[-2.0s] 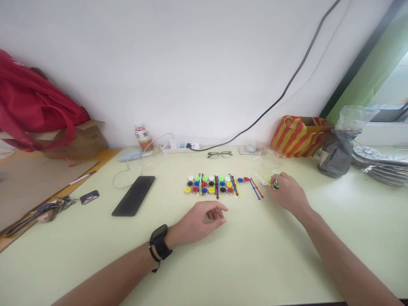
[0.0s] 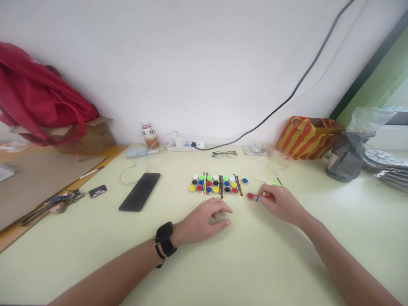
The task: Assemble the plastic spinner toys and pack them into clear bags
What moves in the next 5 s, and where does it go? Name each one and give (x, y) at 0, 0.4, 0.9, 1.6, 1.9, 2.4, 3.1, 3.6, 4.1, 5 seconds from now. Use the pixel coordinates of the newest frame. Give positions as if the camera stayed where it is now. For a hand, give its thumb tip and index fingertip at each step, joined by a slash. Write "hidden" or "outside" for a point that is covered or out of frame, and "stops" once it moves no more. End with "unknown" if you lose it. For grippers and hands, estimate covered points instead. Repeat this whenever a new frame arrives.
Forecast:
red spinner arrow: (262, 196) (244, 216) (238, 214) (229, 212) (227, 213) (227, 215) (233, 215) (232, 210) (231, 210) (230, 205)
red spinner base: (251, 196) (226, 220) (225, 209) (226, 211) (226, 211) (226, 214) (231, 213) (229, 208) (228, 209) (228, 205)
left hand: (230, 225)/(232, 217) (231, 227)/(229, 223) (230, 226)/(233, 209) (231, 219)/(236, 212) (229, 218)/(234, 212) (229, 220)/(234, 216) (232, 219)/(234, 213) (230, 214)/(227, 208) (230, 214)/(227, 208) (228, 210)/(226, 204)
right hand: (263, 199)/(260, 202) (243, 219)/(241, 225) (240, 215)/(241, 216) (234, 214)/(231, 216) (234, 216)/(238, 217) (236, 212)/(236, 211) (241, 206)/(238, 195) (248, 206)/(250, 226) (241, 209)/(254, 231) (242, 208)/(248, 224)

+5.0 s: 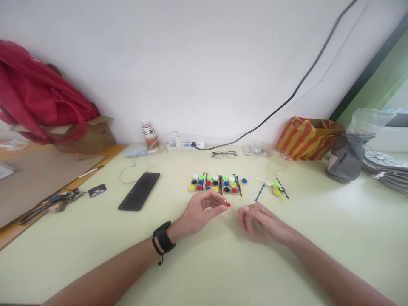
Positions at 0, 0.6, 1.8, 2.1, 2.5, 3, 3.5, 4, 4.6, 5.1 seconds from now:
red spinner arrow: (229, 205) (232, 213) hidden hidden hidden hidden hidden (276, 196) stops
red spinner base: (228, 205) (231, 212) hidden hidden hidden hidden hidden (274, 196) stops
blue spinner arrow: (259, 193) (259, 193) (258, 195) (256, 187) (256, 188) (257, 185) (261, 199) (236, 209) (249, 193) (240, 214)
blue spinner base: (244, 180) (244, 180) (244, 180) (244, 180) (244, 180) (245, 182) (250, 205) (221, 213) (225, 211) (225, 209)
left hand: (228, 210)/(225, 204) (231, 219)/(230, 213) (229, 223)/(232, 224) (230, 223)/(232, 225) (231, 224)/(232, 226) (231, 224)/(232, 226) (230, 225)/(232, 220) (230, 220)/(227, 218) (230, 218)/(231, 212) (230, 221)/(232, 206)
right hand: (242, 208)/(248, 225) (234, 217)/(230, 213) (262, 193)/(260, 197) (261, 190)/(261, 192) (258, 190)/(254, 190) (260, 187)/(255, 187) (265, 197)/(260, 201) (247, 207)/(236, 211) (254, 191)/(248, 198) (238, 209)/(240, 213)

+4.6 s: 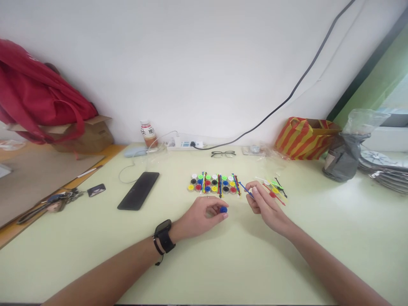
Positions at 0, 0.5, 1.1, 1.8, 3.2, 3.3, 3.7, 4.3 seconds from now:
yellow spinner: (275, 190) (275, 190) (275, 190) (275, 190) (275, 190) (275, 190) (276, 189) (243, 228)
red spinner arrow: (274, 195) (274, 195) (274, 195) (274, 195) hidden hidden hidden (263, 237)
red spinner base: (272, 195) (272, 195) (272, 195) (272, 195) hidden hidden hidden (263, 238)
blue spinner arrow: (247, 192) (239, 212) (233, 208) (225, 212) (228, 205) (227, 202) (221, 197) (232, 244)
blue spinner base: (224, 209) (224, 207) (225, 208) (224, 211) (226, 204) (224, 201) (219, 197) (229, 244)
green spinner: (275, 184) (275, 184) (275, 184) (275, 184) (275, 184) (274, 184) (274, 186) (240, 220)
black spinner: (280, 188) (280, 188) (280, 188) (280, 188) (280, 188) (276, 191) (262, 204) (247, 217)
white spinner: (266, 181) (266, 181) (266, 181) (266, 181) (266, 181) (266, 181) (266, 184) (239, 229)
left hand: (229, 216)/(230, 211) (229, 220)/(231, 205) (228, 216)/(233, 207) (227, 217)/(231, 214) (225, 207)/(224, 201) (223, 203)/(223, 196) (217, 193)/(219, 195) (235, 259)/(234, 240)
right hand: (252, 190)/(246, 197) (236, 207)/(238, 212) (235, 209)/(232, 212) (236, 207)/(235, 209) (251, 193)/(252, 194) (259, 186)/(261, 180) (268, 188)/(266, 186) (253, 237)/(240, 226)

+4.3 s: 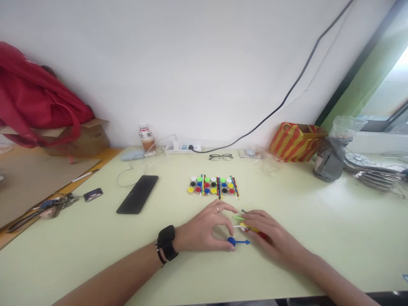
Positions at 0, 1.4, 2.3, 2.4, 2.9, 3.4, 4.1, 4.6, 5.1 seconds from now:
yellow spinner: (244, 225) (235, 218) stops
red spinner arrow: (262, 235) (244, 227) stops
red spinner base: (262, 235) (244, 228) stops
blue spinner arrow: (233, 242) (225, 221) stops
blue spinner base: (231, 242) (225, 222) stops
green spinner: (241, 218) (231, 214) stops
black spinner: (247, 214) (240, 209) stops
white spinner: (240, 227) (216, 215) stops
clear plastic bag: hidden (255, 163) (213, 151) (213, 152) (214, 147) (216, 147) (219, 154) (222, 155) (225, 159)
left hand: (237, 256)/(235, 238) (240, 160)/(239, 147) (205, 138)/(202, 143) (200, 137)/(198, 141) (207, 140)/(207, 143) (211, 146)/(216, 141) (200, 134)/(222, 145) (222, 146)/(220, 130) (223, 174)/(232, 145)
right hand: (253, 235)/(240, 226) (261, 155)/(253, 155) (223, 172)/(218, 154) (228, 159)/(227, 152) (232, 147)/(230, 154) (239, 144)/(227, 145) (251, 141)/(223, 150) (243, 141)/(221, 146) (233, 141)/(217, 159)

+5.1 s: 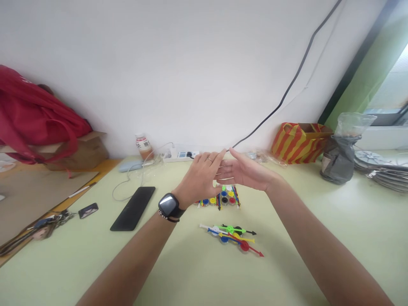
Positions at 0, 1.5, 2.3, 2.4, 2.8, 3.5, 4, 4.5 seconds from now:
green spinner: (230, 229) (230, 223) (226, 168) (221, 173) (203, 182) (198, 184) (208, 182) (205, 183)
black spinner: (238, 229) (238, 229) (238, 229) (238, 229) (238, 223) (242, 148) (218, 171) (212, 167)
clear plastic bag: (222, 167) (209, 171) (213, 171) (213, 170) (212, 171) (209, 171) (213, 171) (213, 166)
left hand: (221, 184)/(229, 152) (206, 177)/(214, 165) (213, 177)/(225, 169) (215, 178)/(227, 171) (208, 177)/(218, 171) (208, 177)/(220, 169) (218, 176)/(229, 164) (222, 170)/(225, 156)
right hand: (229, 149)/(213, 169) (228, 213)/(227, 215) (239, 158)/(236, 159) (235, 159)/(235, 160) (233, 220)/(228, 215) (254, 142)/(253, 140) (225, 161)/(228, 161) (229, 166)/(230, 167)

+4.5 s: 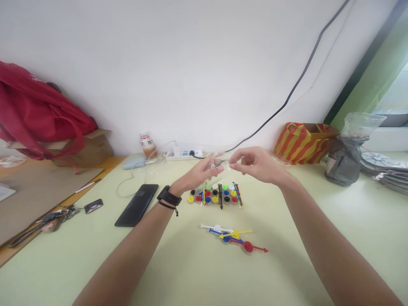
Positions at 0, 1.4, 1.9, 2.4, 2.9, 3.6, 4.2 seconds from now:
green spinner: (208, 181) hidden (218, 180) (216, 180) (214, 181) (219, 176) (219, 179)
black spinner: (215, 166) hidden hidden (221, 176) (221, 181) (222, 176) (225, 179)
white spinner: (217, 229) (215, 227) (216, 225) (222, 168) (249, 153) (222, 167) (218, 172)
clear plastic bag: (215, 165) (219, 173) (220, 175) (216, 161) stops
left hand: (224, 169)/(227, 155) (223, 178)/(224, 174) (224, 182)/(221, 180) (221, 175)/(222, 168) (226, 189)/(227, 172) (228, 183)/(227, 168) (227, 183)/(228, 172)
right hand: (232, 165)/(233, 166) (218, 230)/(220, 229) (218, 225)/(220, 225) (233, 158)/(229, 159) (251, 140)/(252, 140) (229, 163)/(230, 165) (232, 163)/(228, 159)

